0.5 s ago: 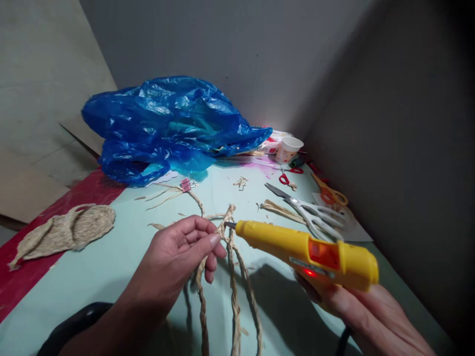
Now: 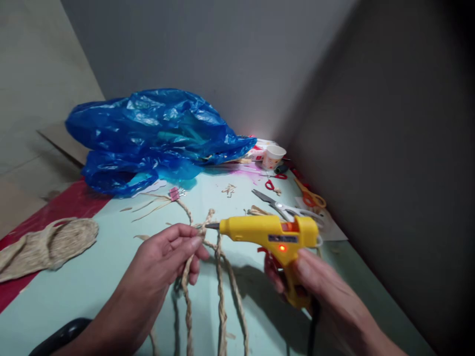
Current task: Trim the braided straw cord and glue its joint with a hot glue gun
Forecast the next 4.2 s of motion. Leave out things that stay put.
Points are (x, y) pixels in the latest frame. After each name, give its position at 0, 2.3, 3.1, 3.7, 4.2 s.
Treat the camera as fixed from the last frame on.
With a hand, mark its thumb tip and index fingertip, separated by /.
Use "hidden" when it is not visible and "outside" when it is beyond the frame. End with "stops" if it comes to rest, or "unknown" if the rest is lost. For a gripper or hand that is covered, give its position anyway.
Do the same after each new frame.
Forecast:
braided straw cord: (203, 231) (219, 250) stops
translucent glue stick: hidden hidden (284, 208) (279, 217) (276, 217)
left hand: (208, 237)/(202, 241) (188, 222)/(187, 214) (187, 234)/(172, 225) (181, 230)/(173, 223) (191, 226)/(190, 220)

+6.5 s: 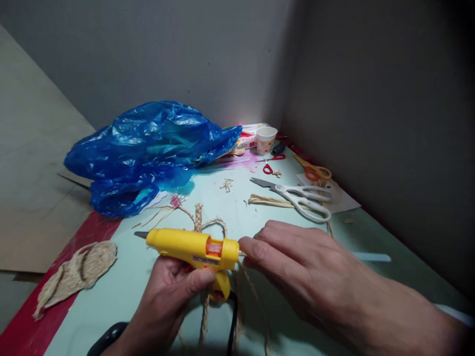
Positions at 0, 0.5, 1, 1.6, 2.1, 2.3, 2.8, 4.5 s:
yellow hot glue gun: (199, 250) (199, 250) (198, 250) (198, 249) (202, 239) (206, 234) (263, 189) hidden
braided straw cord: (212, 223) (212, 223) (212, 223) (212, 223) (212, 223) (212, 223) (196, 231) (190, 225)
translucent glue stick: (356, 256) (349, 251) (352, 247) (240, 248) (280, 248) (290, 248) (366, 182) hidden
left hand: (218, 265)/(221, 250) (218, 262)/(220, 253) (213, 263)/(216, 252) (216, 263)/(219, 247) (210, 245)/(214, 240) (208, 246)/(217, 243) (197, 237)/(187, 248) (181, 230)/(188, 241)
right hand: (269, 255)/(249, 269) (264, 255)/(257, 276) (262, 256)/(256, 269) (245, 252)/(244, 263) (201, 301)/(212, 287) (205, 297)/(203, 266) (261, 201)/(256, 209) unknown

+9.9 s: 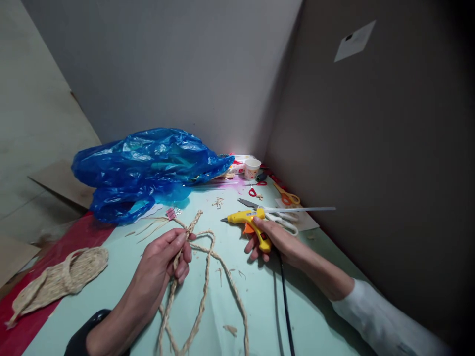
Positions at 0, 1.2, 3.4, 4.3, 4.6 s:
yellow hot glue gun: (252, 221) (244, 228) stops
braided straw cord: (189, 233) (212, 250) (209, 253) stops
translucent glue stick: (300, 210) (299, 243) stops
left hand: (194, 234)/(190, 241) (209, 249)/(208, 264) (216, 256)/(209, 255) (213, 255)/(212, 253) (221, 264)/(215, 255)
right hand: (251, 216)/(247, 237) (229, 236)/(227, 241) unknown

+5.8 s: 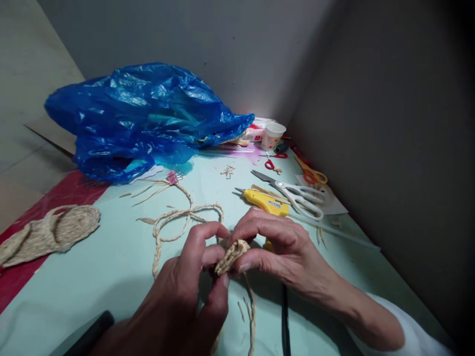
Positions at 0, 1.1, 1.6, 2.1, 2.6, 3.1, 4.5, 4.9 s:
braided straw cord: (231, 256) (234, 247) (234, 243) (232, 243) (233, 248) (229, 249) (222, 237) (214, 222)
left hand: (228, 267)/(226, 241) (237, 246)/(239, 262) (233, 245)/(234, 261) (236, 252)/(227, 273) (239, 254)/(230, 277) (234, 252)/(233, 250) (215, 242)/(220, 241) (207, 229)/(209, 223)
right hand: (231, 262)/(234, 255) (239, 233)/(241, 239) (237, 234)/(239, 242) (236, 237)/(225, 227) (239, 245)/(226, 239) (239, 240)/(231, 244) (308, 177)/(297, 196) (281, 191)/(293, 219)

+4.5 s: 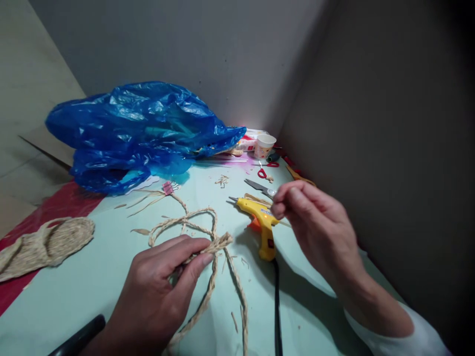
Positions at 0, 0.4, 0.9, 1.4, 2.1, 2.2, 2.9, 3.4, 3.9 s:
braided straw cord: (215, 246) (207, 232) (225, 248) (227, 244) (201, 230) (202, 228) (190, 232) (190, 232) (194, 235)
white-handled scissors: (266, 192) (266, 192) (266, 192) (266, 192) (279, 198) (278, 197) (279, 210) (234, 246) (234, 252)
left hand: (208, 251)/(213, 250) (200, 238)/(202, 232) (234, 255)/(228, 253) (235, 257)/(220, 270) (208, 231)/(208, 232) (206, 227)/(209, 229) (195, 230)/(192, 218) (205, 242)/(195, 230) (207, 251)/(197, 237)
right hand: (291, 188)/(282, 205) (267, 201)/(280, 227) (230, 243)/(231, 246) (236, 257)/(228, 202) (299, 202)/(292, 196) (294, 208)/(288, 201) (284, 221)/(277, 189) (244, 287)/(243, 227) (258, 279)/(242, 233)

